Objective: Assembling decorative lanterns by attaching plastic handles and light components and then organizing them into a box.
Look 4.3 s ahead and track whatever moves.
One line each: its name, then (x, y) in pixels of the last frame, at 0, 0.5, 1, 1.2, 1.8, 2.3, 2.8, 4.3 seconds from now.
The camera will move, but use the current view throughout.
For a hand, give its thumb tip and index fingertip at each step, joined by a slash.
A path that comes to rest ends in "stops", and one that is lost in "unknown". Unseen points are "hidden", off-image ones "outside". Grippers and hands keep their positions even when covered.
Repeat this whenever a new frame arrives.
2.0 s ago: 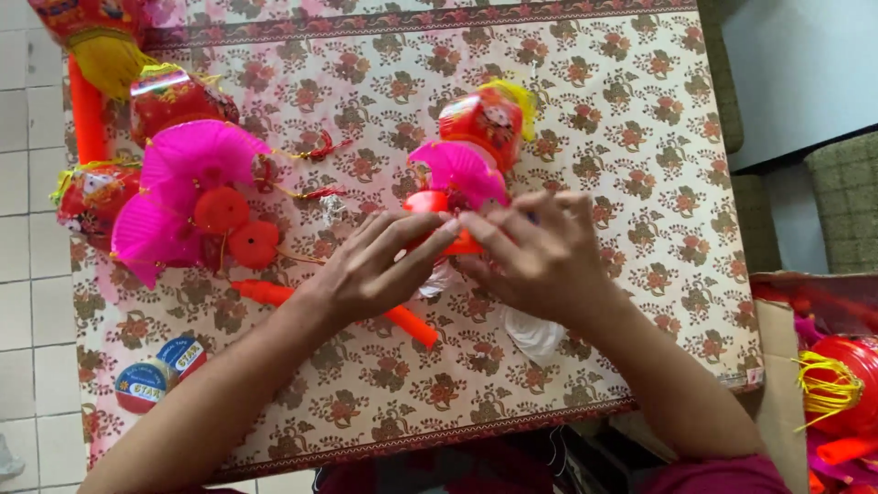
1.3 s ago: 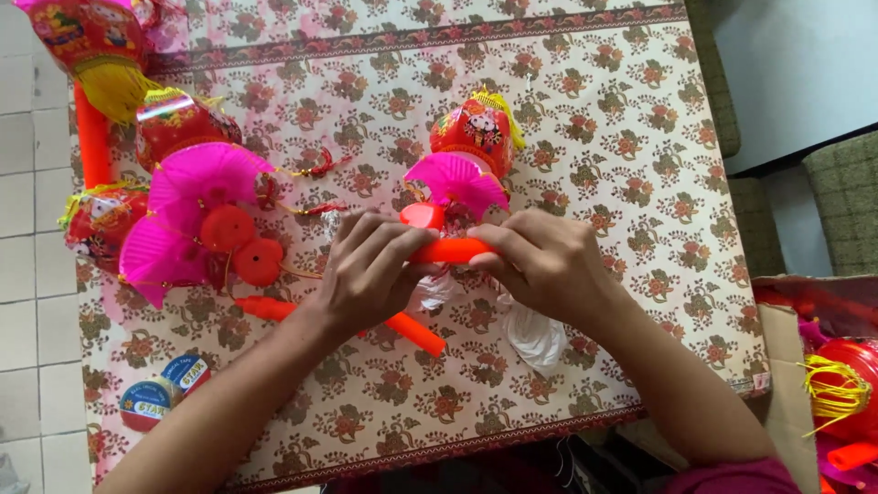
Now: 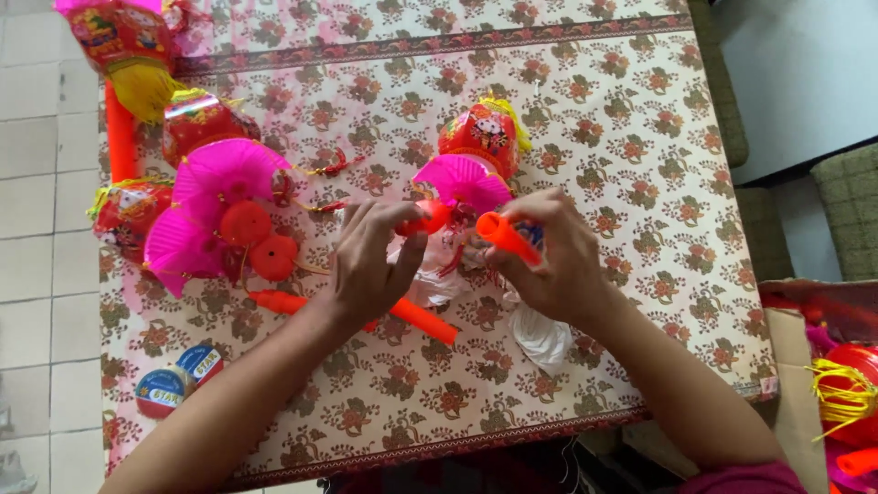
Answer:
orange plastic handle tube: (509, 239) (471, 277) (436, 240) (441, 243) (470, 244) (465, 246) (470, 257) (465, 249)
blue and white battery: (527, 235) (527, 235) (536, 223) (535, 224) (522, 257) (514, 264) (505, 272) hidden
blue and white battery: (538, 237) (538, 237) (538, 237) (538, 237) (538, 237) (538, 237) (538, 237) (494, 291)
left hand: (426, 227)/(427, 215) (457, 276)/(462, 252) (443, 251)/(432, 233) (446, 255)/(434, 233) (460, 256)/(468, 227) (457, 251)/(464, 227) (458, 258)/(468, 235) (455, 239)/(463, 226)
right hand: (488, 253)/(502, 224) (481, 308)/(477, 266) (517, 234)/(538, 213) (511, 243)/(539, 224) (522, 278)/(536, 270) (514, 276)/(532, 261) (500, 284)/(515, 280) (483, 302)/(508, 319)

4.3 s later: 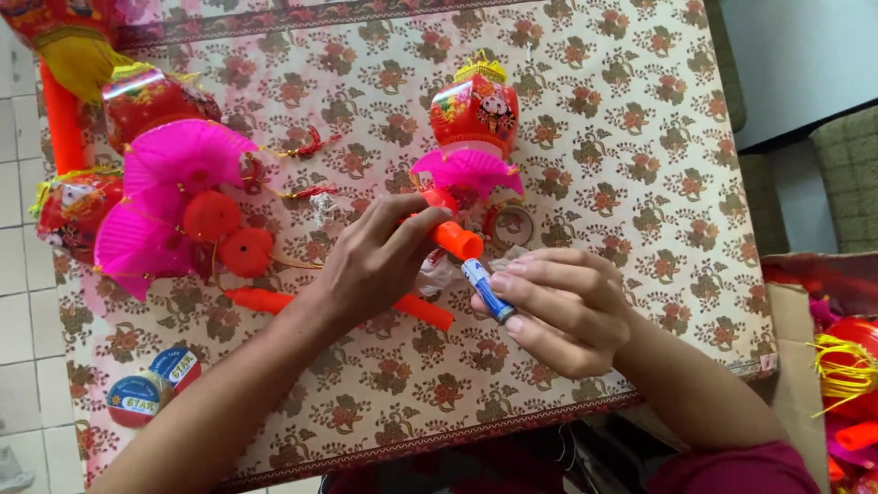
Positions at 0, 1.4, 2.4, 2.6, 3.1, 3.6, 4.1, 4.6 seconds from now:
orange plastic handle tube: (454, 239) (596, 230) (465, 229) (458, 234) (456, 237) (469, 242) (465, 231) (475, 239)
blue and white battery: (487, 290) (654, 230) hidden hidden hidden hidden hidden hidden
left hand: (443, 228)/(451, 214) (419, 226)/(434, 204) (448, 246)/(445, 219) (450, 248)/(450, 222) (442, 248)/(440, 221) (452, 251)/(455, 239) (448, 239)/(450, 219) (446, 241)/(449, 219)
right hand: (475, 301)/(504, 322) (613, 255)/(615, 192) (482, 236)/(457, 211) (476, 244)/(470, 219) (464, 248)/(459, 226) (468, 251)/(464, 230) (458, 245)/(461, 212) (468, 248)/(479, 229)

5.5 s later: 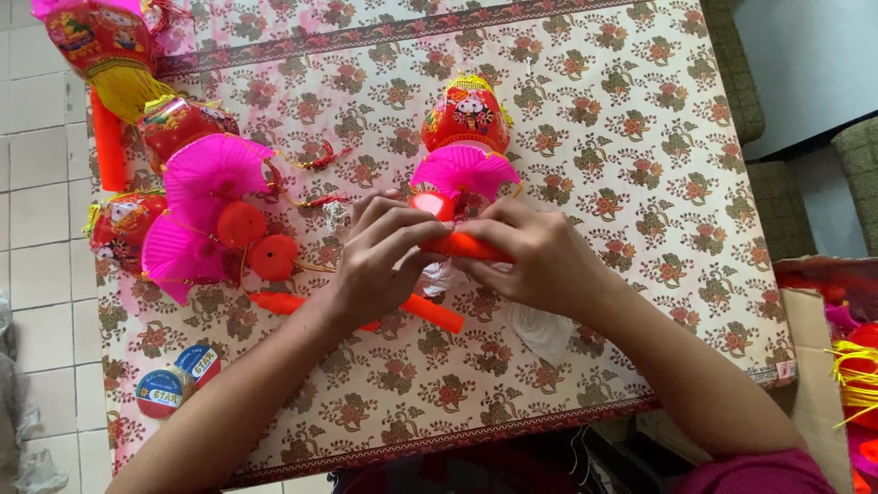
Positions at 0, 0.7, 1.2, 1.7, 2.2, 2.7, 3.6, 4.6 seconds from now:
orange plastic handle tube: (473, 247) (460, 236) (469, 236) (467, 238) (461, 240) (455, 236) (460, 238) (488, 266)
left hand: (449, 251)/(450, 230) (439, 240)/(438, 217) (438, 240)/(432, 215) (443, 243)/(439, 220) (441, 247)/(440, 223) (443, 243)/(437, 218) (445, 249)/(436, 220) (464, 247)/(423, 171)
right hand: (454, 258)/(456, 231) (468, 244)/(463, 224) (458, 261)/(468, 220) (467, 241)/(465, 220) (483, 238)/(472, 216) (469, 238)/(471, 218) (461, 251)/(470, 222) (514, 279)/(488, 243)

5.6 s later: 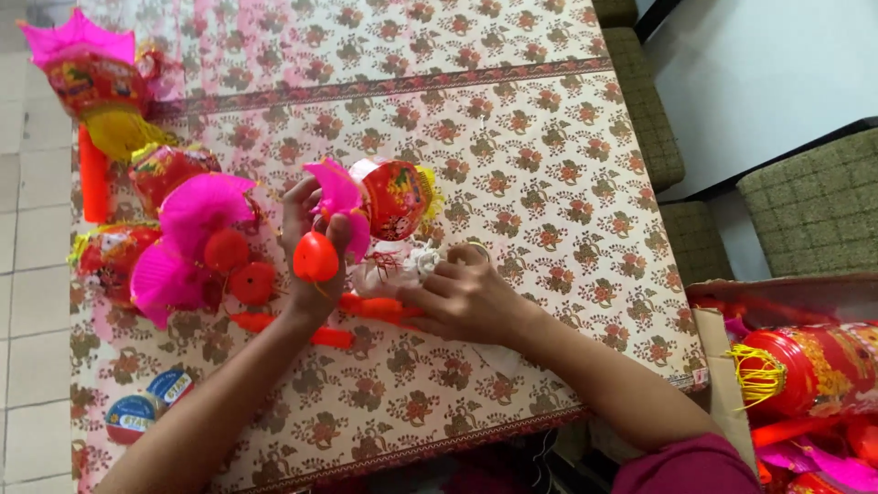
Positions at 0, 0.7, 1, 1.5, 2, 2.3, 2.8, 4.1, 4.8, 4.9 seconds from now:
red lantern with pink roof and yellow tassel: (377, 203) (401, 236) (428, 256) (473, 217) (466, 198) (464, 194) (460, 187) (473, 202) (482, 185) (482, 185)
orange plastic handle tube: (384, 309) (407, 310) (407, 310) (438, 287) (434, 278) (423, 268) (358, 238) (393, 246) (387, 227) (386, 226)
left hand: (341, 217)/(319, 180) (355, 235)/(367, 196) (384, 295)/(383, 197) (375, 245)/(392, 224) (416, 280)/(412, 254) (417, 277)/(419, 249) (349, 219)/(378, 207) (404, 250)/(397, 228) (395, 242)/(386, 220) (394, 242)/(384, 221)
right hand: (395, 319)/(393, 295) (431, 281)/(448, 246) (421, 299)/(440, 220) (467, 263)/(508, 181) (508, 247)/(486, 183) (511, 216)/(468, 187) (471, 216)/(502, 169) (467, 229)/(479, 193) (435, 267)/(438, 255) (416, 288)/(422, 253)

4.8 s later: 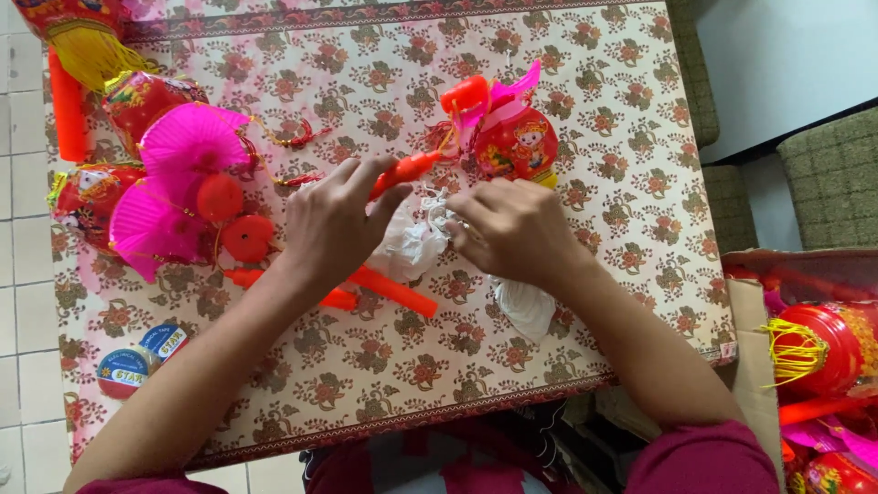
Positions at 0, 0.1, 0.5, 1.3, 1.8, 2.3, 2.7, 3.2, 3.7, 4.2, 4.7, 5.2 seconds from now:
red lantern with pink roof and yellow tassel: (510, 132) (510, 132) (510, 132) (525, 122) (513, 133) (546, 152) (521, 153) (522, 153) (516, 151) (511, 168) (524, 152) (515, 125)
orange plastic handle tube: (398, 174) (396, 173) (385, 146) (376, 148) (364, 145) (393, 159) (388, 153) (383, 140) (391, 170) (371, 137) (383, 145) (356, 149)
left hand: (406, 193)/(397, 168) (404, 194)/(395, 169) (381, 164)/(386, 146) (366, 164)/(390, 172) (362, 174)/(379, 167) (391, 180)/(399, 173) (385, 173)/(393, 171) (374, 165)/(380, 183) (396, 189)/(391, 204) (366, 168)/(384, 149) (375, 165)/(390, 176) (362, 154)/(327, 162)
right hand: (450, 224)/(454, 210) (428, 245)/(436, 207) (489, 172)/(495, 148) (504, 162)/(555, 98) (528, 162)/(538, 108) (554, 162)/(611, 122) (521, 206)/(565, 130) (504, 193)/(558, 127) (516, 192)/(567, 129) (517, 213)/(568, 142) (525, 200)/(571, 123) (486, 161)/(540, 99)

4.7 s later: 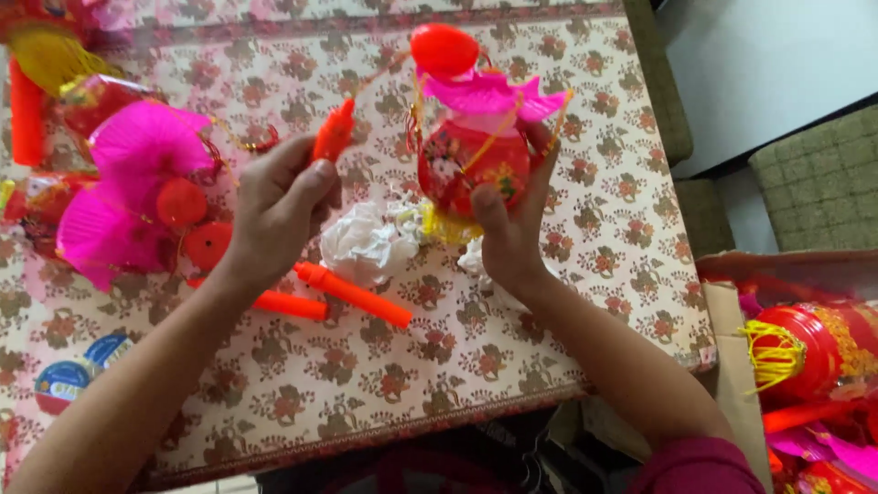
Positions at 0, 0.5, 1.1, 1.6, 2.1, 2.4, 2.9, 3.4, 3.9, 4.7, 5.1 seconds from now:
red lantern with pink roof and yellow tassel: (476, 145) (469, 121) (505, 119) stops
orange plastic handle tube: (331, 139) (311, 146) (375, 202) (391, 213) (399, 218) (399, 218) (401, 224) (394, 234) stops
left hand: (327, 162)/(345, 174) (318, 154)/(283, 162) (369, 199)/(353, 197) (383, 217)/(375, 193) (405, 226)/(389, 211) (406, 229)/(387, 211) (399, 211)/(387, 211) (377, 231)/(369, 250) (383, 231)/(392, 212) (389, 235)/(391, 225) (394, 239)/(394, 221)
right hand: (476, 192)/(523, 118) (445, 160)/(486, 90) (464, 169)/(455, 132) (396, 225)/(402, 183) (469, 485)/(512, 479) (536, 458)/(575, 447) (404, 229)/(411, 191) (393, 228)/(405, 218) (406, 213)/(411, 220) (409, 230)/(405, 225) (407, 231)/(409, 221)

